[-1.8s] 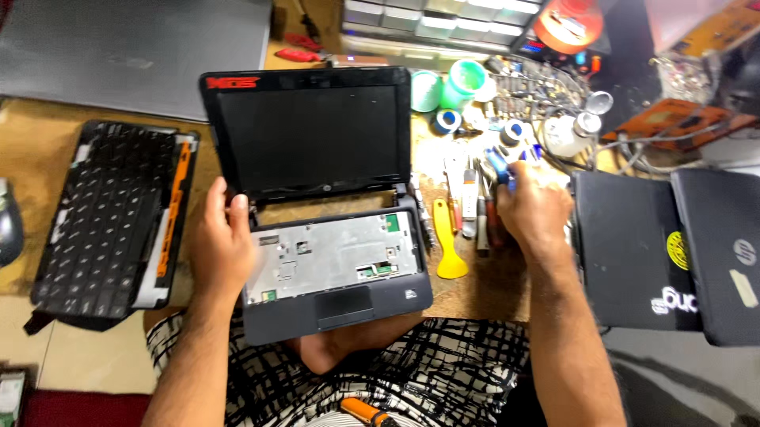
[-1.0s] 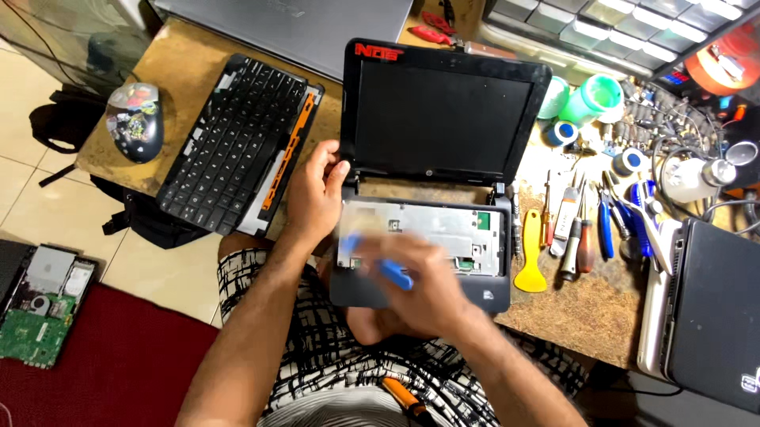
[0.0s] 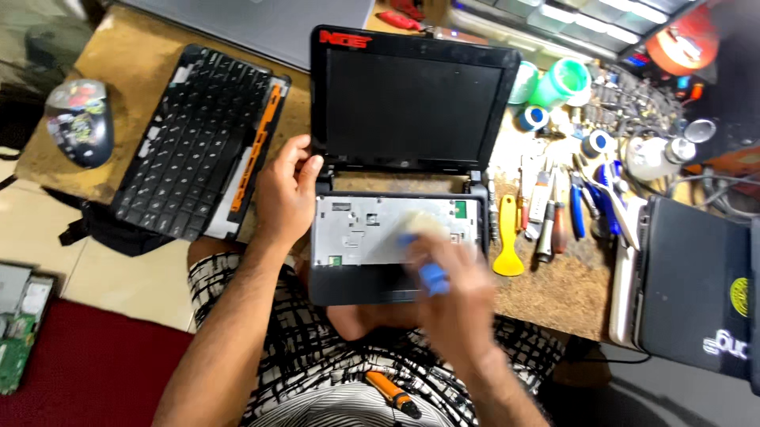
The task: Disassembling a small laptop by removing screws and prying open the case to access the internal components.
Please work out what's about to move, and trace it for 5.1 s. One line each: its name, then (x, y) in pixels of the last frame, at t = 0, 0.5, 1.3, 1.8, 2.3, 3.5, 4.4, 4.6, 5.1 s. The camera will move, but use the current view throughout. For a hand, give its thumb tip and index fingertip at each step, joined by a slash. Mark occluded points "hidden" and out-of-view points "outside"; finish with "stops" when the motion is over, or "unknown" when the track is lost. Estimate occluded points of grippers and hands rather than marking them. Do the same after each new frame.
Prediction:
small black HP laptop: (403, 178) (394, 181) (392, 181) (392, 183) (378, 183) (386, 180) (404, 166) (409, 167) (408, 172)
blue-handled paintbrush: (424, 249) (546, 281) (413, 251) (529, 242) (647, 214) (640, 214) stops
gray and black precision screwdriver: (493, 213) (493, 213) (493, 213) (493, 213) (493, 213) (542, 212) (547, 249) (543, 254) (528, 263)
left hand: (316, 157)/(311, 141) (316, 157)/(309, 141) (314, 158)/(307, 142) (313, 157)/(305, 141) (303, 157)/(298, 141) (317, 155)/(303, 139) (340, 141)/(324, 122) (348, 142)/(331, 120) (343, 145)/(331, 126)
right hand: (421, 257)/(414, 238) (508, 300)/(475, 279) (368, 277)/(374, 271) (492, 261)/(492, 247) (607, 223)/(623, 213) (529, 219)/(578, 180) (528, 256)/(577, 233) (518, 265)/(560, 238) (521, 269)/(540, 270)

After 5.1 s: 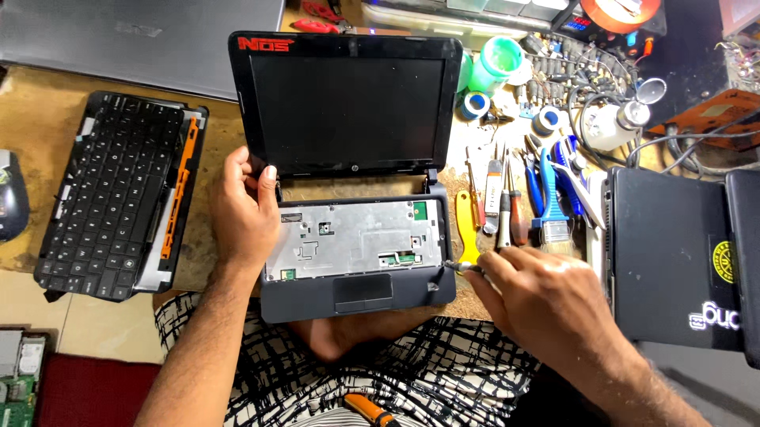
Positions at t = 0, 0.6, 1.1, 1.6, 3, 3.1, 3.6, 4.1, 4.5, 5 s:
gray and black precision screwdriver: (475, 268) (469, 260) (467, 265) (470, 263) (479, 241) (477, 239) (479, 238) (475, 239) stops
left hand: (268, 170)/(252, 153) (348, 213)/(332, 170) (440, 270)/(439, 245) (440, 270)/(438, 249) (426, 238)/(415, 253) (427, 238)/(410, 255) (419, 233)/(407, 252) stops
right hand: (467, 275)/(490, 273) (479, 263)/(458, 244) (486, 272)/(466, 253) (468, 282)/(476, 240) (478, 244)/(480, 236) (477, 242)/(479, 235) (479, 236)/(485, 235) (475, 240)/(478, 239) (477, 244)/(483, 244) (483, 250)/(484, 241)

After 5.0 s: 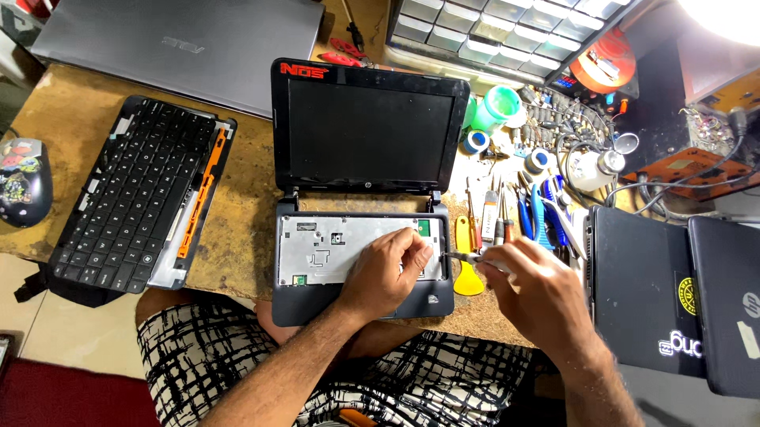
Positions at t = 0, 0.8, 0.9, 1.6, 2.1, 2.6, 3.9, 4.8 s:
gray and black precision screwdriver: (475, 259) (478, 257) (475, 256) (472, 256) (474, 255) (485, 259) (427, 253) (418, 257)
detached black laptop keyboard: (134, 195) (134, 195) (134, 195) (134, 195) (134, 195) (134, 195) (145, 175) (130, 169)
left hand: (430, 251)/(417, 260) (432, 255)/(421, 266) (432, 254)/(418, 265) (425, 244)/(426, 255) (429, 255)/(424, 255) (431, 252)/(436, 249) (192, 208)/(176, 199) (169, 225)/(171, 210)
right hand: (485, 267)/(486, 259) (480, 257)/(477, 254) (491, 265)/(461, 245) (486, 265)/(467, 234) (471, 261)/(479, 243) (492, 264)/(483, 255) (431, 265)/(442, 259) (423, 267)/(436, 260)

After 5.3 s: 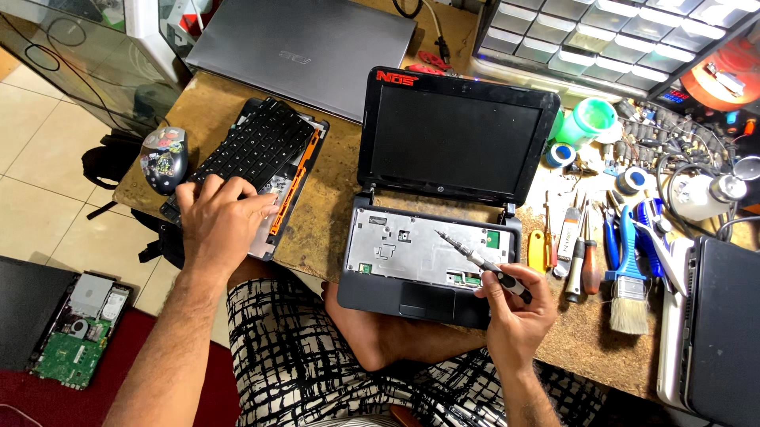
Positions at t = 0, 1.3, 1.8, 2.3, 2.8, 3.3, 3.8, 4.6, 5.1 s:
gray and black precision screwdriver: (482, 262) (478, 262) (394, 268) (369, 264) (352, 267) (335, 269) (337, 269) (370, 255) (432, 252)
detached black laptop keyboard: (245, 159) (238, 173) stops
left hand: (274, 213)/(273, 199) (328, 233)/(335, 218) (342, 245)/(356, 220) (341, 245)/(355, 221) (342, 241)/(357, 224) (341, 240)/(354, 226) (337, 243)/(354, 232) (345, 270)/(346, 265) (302, 224)/(299, 221)
right hand: (487, 277)/(502, 270) (488, 276)/(513, 267) (394, 273)/(401, 261) (369, 270)/(375, 264) (345, 271)/(338, 279) (345, 274)/(333, 263) (342, 269)/(345, 265) (378, 263)/(367, 253) (438, 255)/(447, 248)

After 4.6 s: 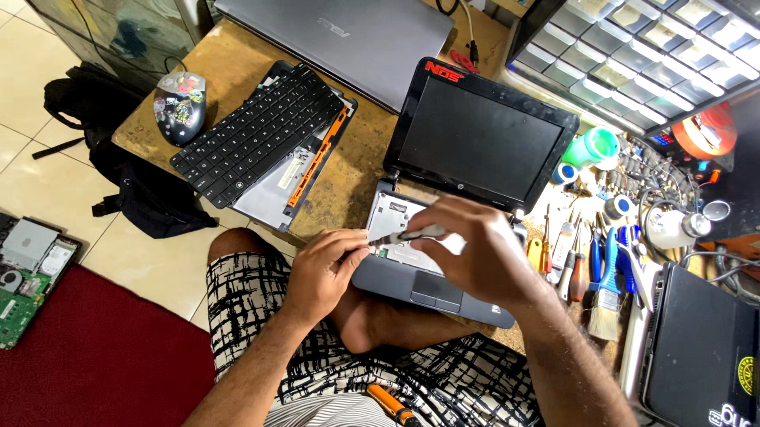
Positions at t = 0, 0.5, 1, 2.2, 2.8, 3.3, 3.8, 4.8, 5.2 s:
gray and black precision screwdriver: (408, 236) (449, 243) (452, 244) (418, 215) (419, 211) (428, 208) (474, 206) (434, 213) (438, 213)
left hand: (367, 249)/(369, 244) (324, 198)/(321, 194) (284, 169)/(290, 162) (386, 237)/(410, 206) (387, 238)/(406, 204) (401, 220)/(401, 214) (396, 219)/(390, 220) stops
right hand: (415, 245)/(407, 234) (456, 247)/(464, 241) (456, 248)/(466, 238) (428, 214)/(438, 219) (428, 222)/(417, 196) (441, 216)/(430, 202) (475, 204)/(472, 200) (452, 211)/(449, 207) (454, 193)/(450, 193)

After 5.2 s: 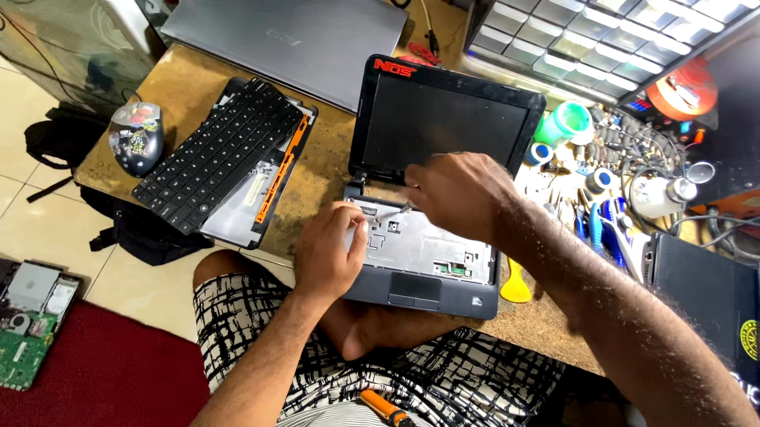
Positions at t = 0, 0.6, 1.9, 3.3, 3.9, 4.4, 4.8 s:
gray and black precision screwdriver: (400, 211) (413, 200) (418, 203) (449, 228) (444, 238) (437, 238) (397, 203)
left hand: (362, 222)/(361, 225) (395, 215)/(391, 214) (394, 214)/(389, 210) (372, 211)/(376, 205) (257, 198)/(256, 195) (349, 218)/(350, 190) (348, 218)/(344, 177)
right hand: (413, 190)/(412, 190) (439, 200)/(412, 189) (423, 206)/(410, 192) (455, 236)/(462, 232) (453, 246)/(461, 243) (450, 250)/(455, 240) (396, 202)/(394, 193)

